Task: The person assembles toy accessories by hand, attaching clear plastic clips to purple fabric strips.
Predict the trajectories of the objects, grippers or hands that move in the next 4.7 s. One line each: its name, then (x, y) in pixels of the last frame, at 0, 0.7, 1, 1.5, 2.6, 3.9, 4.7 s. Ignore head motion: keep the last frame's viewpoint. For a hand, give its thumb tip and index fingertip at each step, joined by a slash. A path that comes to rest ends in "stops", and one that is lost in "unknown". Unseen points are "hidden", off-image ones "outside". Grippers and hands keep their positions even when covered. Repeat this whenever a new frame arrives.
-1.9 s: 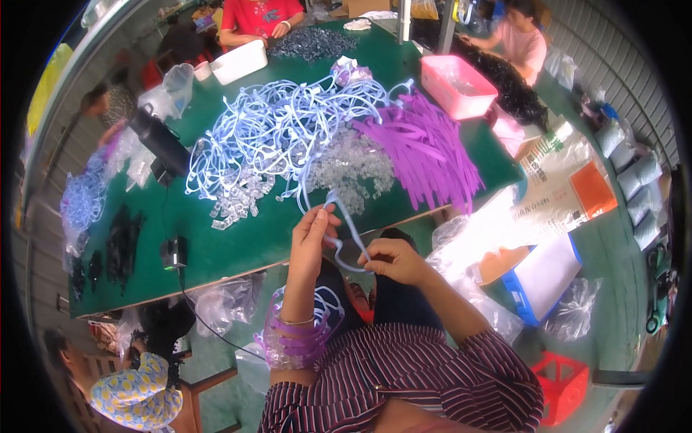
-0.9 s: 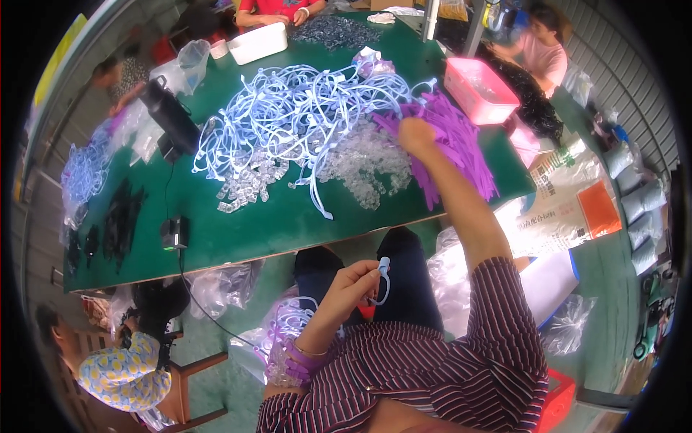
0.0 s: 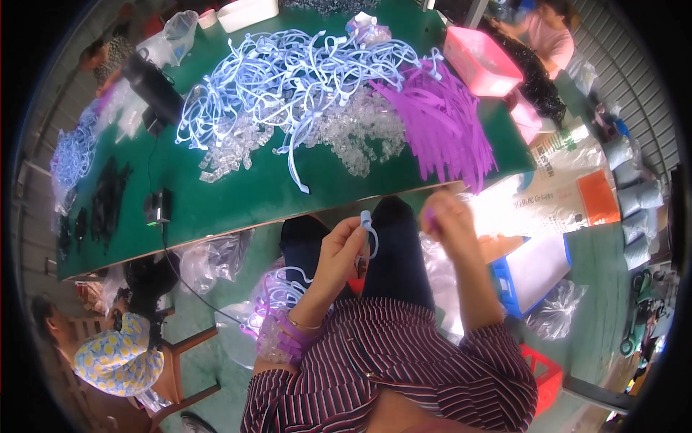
light blue goggle frame: (369, 236) (358, 230) (351, 235) (337, 248) (376, 263) (381, 251) (380, 244)
purple strap: (431, 220) (367, 242) (392, 284) (383, 252) (383, 235) (406, 227) (393, 222)
left hand: (362, 229)/(370, 223) (356, 238)/(362, 228) (359, 244)/(363, 227) (373, 254)/(374, 235) (373, 255)/(381, 259) (356, 192)/(357, 180) (361, 205)/(363, 202)
right hand: (437, 201)/(430, 209) (376, 246)/(373, 243) (376, 242)/(371, 243) (384, 240)/(377, 244) (401, 231)/(397, 237) (409, 226)/(400, 225) (400, 226)/(399, 224)

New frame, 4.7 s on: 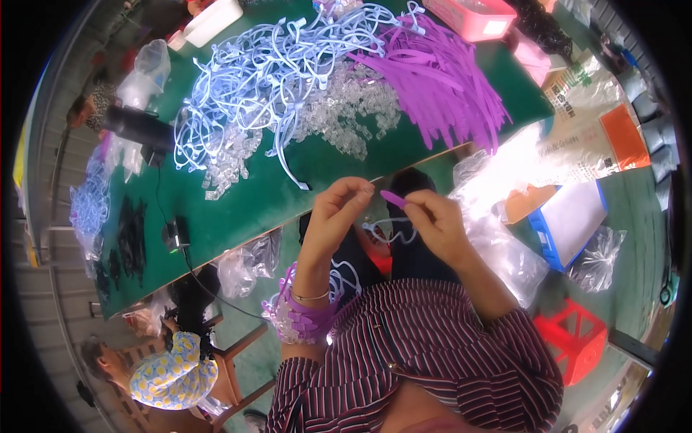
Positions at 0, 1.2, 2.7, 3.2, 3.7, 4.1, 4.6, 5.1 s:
light blue goggle frame: (389, 231) (374, 249) (383, 252) (386, 257) (381, 264) (378, 253) (381, 256) (379, 261)
purple strap: (400, 204) (400, 228) (380, 215) (378, 232) (369, 234) (377, 229) (380, 234) (374, 245)
clear plastic buckle: hidden hidden (311, 208) (355, 232) (357, 233) (372, 229) (370, 238) (368, 248)
small clear plastic clip: (371, 187) (381, 224) hidden hidden hidden hidden hidden hidden
left hand: (362, 193)/(365, 188) (384, 227)/(379, 235) (294, 207)/(306, 202) (340, 225)/(358, 229) (339, 223)/(355, 228) (365, 227)/(369, 228) (366, 236)/(373, 235) (360, 241)/(366, 243)
right hand: (408, 208)/(406, 204) (384, 237)/(385, 220) (389, 227)/(387, 211) (384, 240)/(380, 225) (376, 242)/(372, 228) (385, 229)/(384, 227) (382, 245)/(379, 231) (376, 250)/(375, 234)

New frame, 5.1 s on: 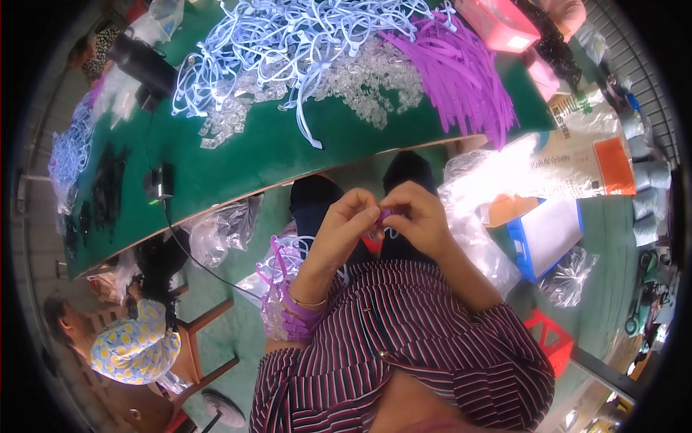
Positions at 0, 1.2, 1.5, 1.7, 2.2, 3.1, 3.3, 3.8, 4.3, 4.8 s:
light blue goggle frame: (389, 232) (393, 253) (394, 258) (395, 255) (399, 245) (404, 222) (417, 211) (388, 208) (399, 228) (390, 206)
purple strap: (386, 214) (393, 243) (395, 239) (402, 224) (405, 226) (355, 217) (371, 217) (376, 230) (369, 222) (362, 213)
purple strap: hidden hidden hidden hidden hidden hidden hidden hidden (471, 84) (420, 246)
clear plastic buckle: (379, 216) hidden hidden hidden hidden (309, 207) (300, 186) (351, 189) (368, 206) (363, 213)
left hand: (373, 208)/(377, 211) (386, 238)/(386, 248) (385, 228)/(388, 239) (389, 222)/(393, 232) (387, 223)/(396, 233) (294, 192)/(305, 193) (310, 189)/(321, 188) (372, 194)/(374, 182) (383, 211)/(393, 210) (383, 210)/(390, 198)
right hand: (387, 220)/(387, 204) (400, 235)/(405, 251) (399, 235)/(403, 242) (391, 238)/(391, 213) (398, 238)/(397, 221) (397, 230)/(394, 213) (401, 223)/(405, 211) (416, 145)/(421, 140) (479, 97)/(482, 97) (419, 208)/(414, 199)

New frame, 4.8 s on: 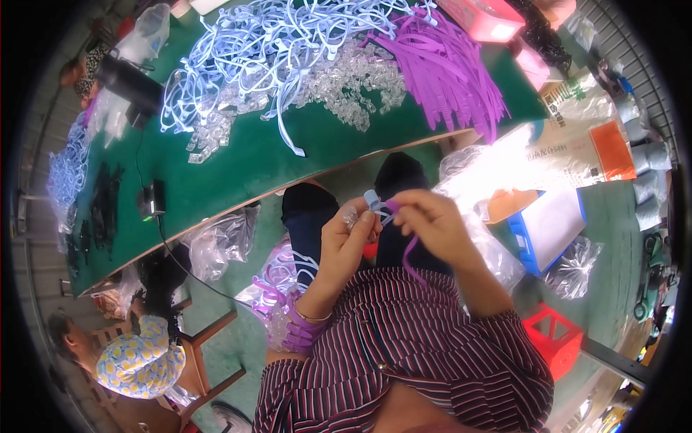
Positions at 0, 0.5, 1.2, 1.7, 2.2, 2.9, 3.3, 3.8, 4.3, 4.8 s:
light blue goggle frame: (377, 209) (368, 208) (357, 211) (355, 217) (386, 243) (395, 260) (394, 253) (376, 227) (373, 206) (388, 196)
purple strap: (349, 218) (340, 209) (330, 207) (324, 206) (366, 223) hidden hidden hidden hidden hidden
purple strap: (410, 249) (401, 242) (384, 226) (392, 234) (388, 256) (437, 207) (409, 192) (421, 213) (419, 179) (399, 176)
clear plastic buckle: (349, 218) (354, 225) (361, 230) (376, 228) (375, 249) (373, 247) (378, 231) (360, 165) (362, 141) (352, 156)
left hand: (370, 214)/(377, 201) (373, 219)/(377, 213) (373, 220)/(372, 208) (378, 228)/(380, 207) (383, 251)/(388, 243) (391, 250)/(396, 249) (394, 238)/(394, 244) (370, 165)/(369, 156) (364, 140)/(359, 133) (373, 160)/(376, 159)
right hand: (407, 209)/(401, 200) (385, 214)/(383, 212) (385, 213)/(381, 216) (395, 210)/(389, 214) (398, 234)/(397, 235) (476, 153)/(468, 155) (405, 180)/(408, 178) (431, 171)/(423, 176) (420, 179)/(414, 184) (408, 184)/(408, 186)

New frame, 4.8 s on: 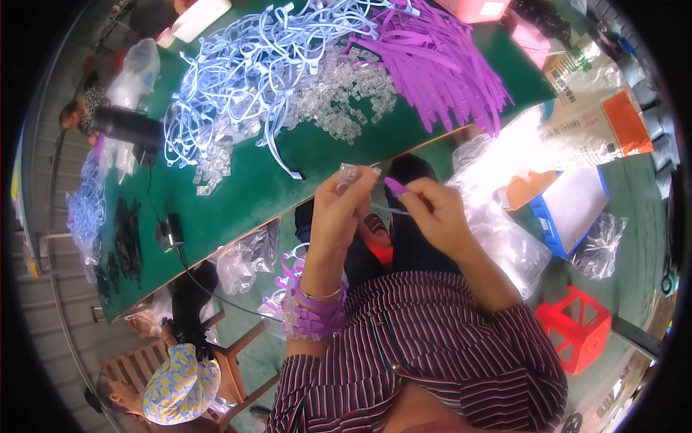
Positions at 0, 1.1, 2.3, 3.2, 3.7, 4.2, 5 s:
light blue goggle frame: (387, 211) (389, 249) (391, 260) (397, 251) (391, 229) (384, 207) (386, 250)
purple strap: (397, 188) (410, 225) (387, 226) (394, 229) (378, 239) (387, 227) (384, 245)
clear plastic buckle: (346, 175) (369, 217) (370, 223) hidden hidden hidden hidden
small clear plastic clip: (375, 171) (393, 219) hidden hidden hidden hidden hidden
left hand: (367, 177)/(371, 174) (389, 217)/(389, 218) (354, 218)/(370, 227) (378, 229)/(383, 225) (365, 233)/(370, 237) (379, 236)/(385, 237) (371, 243)/(382, 255)
right hand: (406, 195)/(407, 197) (396, 225)/(402, 216) (394, 232)/(392, 221) (403, 226)/(400, 220) (388, 241)/(383, 230) (393, 225)/(395, 217) (392, 243)/(397, 247)

